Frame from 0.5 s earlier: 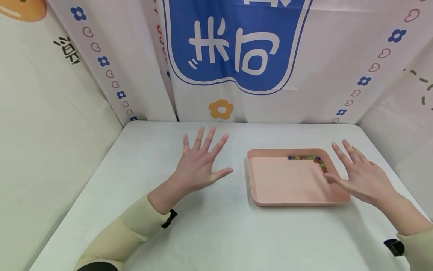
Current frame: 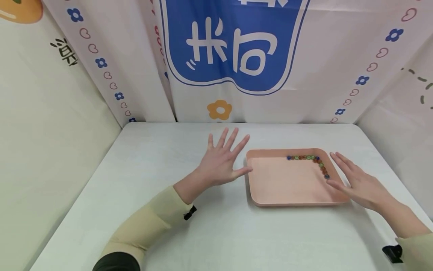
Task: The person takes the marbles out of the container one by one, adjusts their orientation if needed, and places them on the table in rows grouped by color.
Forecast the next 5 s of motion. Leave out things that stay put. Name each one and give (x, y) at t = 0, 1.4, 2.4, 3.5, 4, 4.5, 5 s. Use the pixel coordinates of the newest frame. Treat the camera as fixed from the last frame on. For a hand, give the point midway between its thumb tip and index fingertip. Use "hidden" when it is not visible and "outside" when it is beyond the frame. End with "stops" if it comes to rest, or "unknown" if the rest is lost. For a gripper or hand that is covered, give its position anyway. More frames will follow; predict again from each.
blue marble: (289, 157) (289, 157) (289, 157) (290, 159) (287, 161) (283, 163) (276, 160)
left hand: (244, 152) (281, 157) (289, 157) (282, 162) (280, 163) (278, 163) (271, 161)
right hand: (324, 167) (330, 180) stops

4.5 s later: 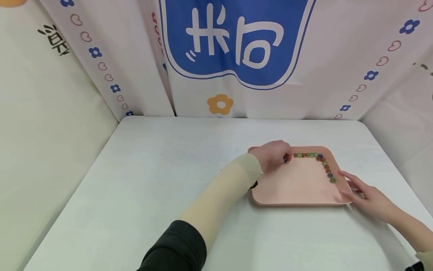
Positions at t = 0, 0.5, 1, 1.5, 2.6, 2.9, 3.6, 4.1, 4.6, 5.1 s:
blue marble: (286, 162) (279, 158) (250, 152) (222, 156) (195, 154) stops
left hand: (280, 162) (273, 159) (245, 154) (216, 157) (190, 155) (190, 155) (197, 150) (237, 147) (268, 146) (301, 150)

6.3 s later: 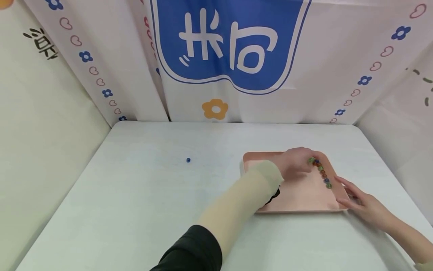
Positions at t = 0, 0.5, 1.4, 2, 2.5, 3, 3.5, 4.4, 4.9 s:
blue marble: hidden hidden hidden (317, 168) (321, 173) (319, 170) (317, 166) (283, 160) (250, 165)
left hand: (310, 165) (314, 166) (312, 166) (310, 169) (313, 176) (314, 175) (309, 169) (276, 162) (245, 165)

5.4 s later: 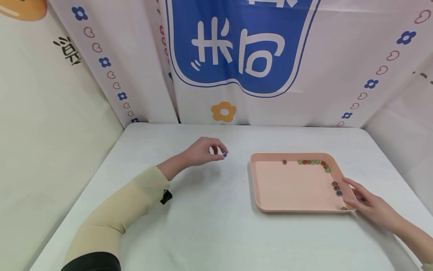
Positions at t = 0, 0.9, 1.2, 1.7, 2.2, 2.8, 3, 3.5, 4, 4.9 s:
blue marble: (225, 154) (204, 158) stops
left hand: (220, 156) (199, 159) (200, 160) (200, 161) (214, 153) (261, 158) (269, 158) (295, 171) (319, 187) (331, 196)
right hand: (337, 186) (337, 186) (338, 186) (337, 185) (338, 186) (336, 184) (334, 178) (326, 166) stops

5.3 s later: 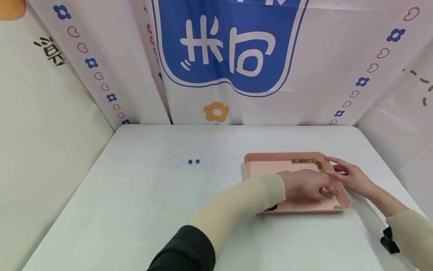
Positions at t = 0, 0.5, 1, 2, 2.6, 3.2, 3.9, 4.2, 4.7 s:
blue marble: (330, 193) (328, 194) (322, 194) (308, 194) (266, 181) (228, 170) (206, 156) (204, 158) (205, 160)
left hand: (324, 197) (322, 195) (317, 195) (303, 195) (262, 183) (224, 173) (202, 157) (200, 158) (199, 161)

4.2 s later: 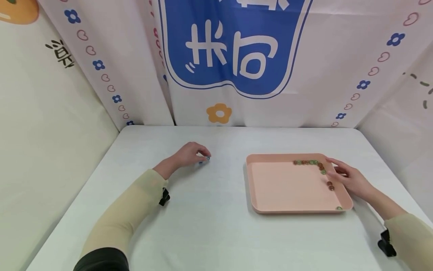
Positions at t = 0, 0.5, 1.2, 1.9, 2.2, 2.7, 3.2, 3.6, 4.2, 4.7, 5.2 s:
left hand: (203, 158) (202, 161) (204, 155) (241, 158) (267, 173) (300, 188) (317, 201) (322, 207) (324, 206) (327, 210) (325, 206)

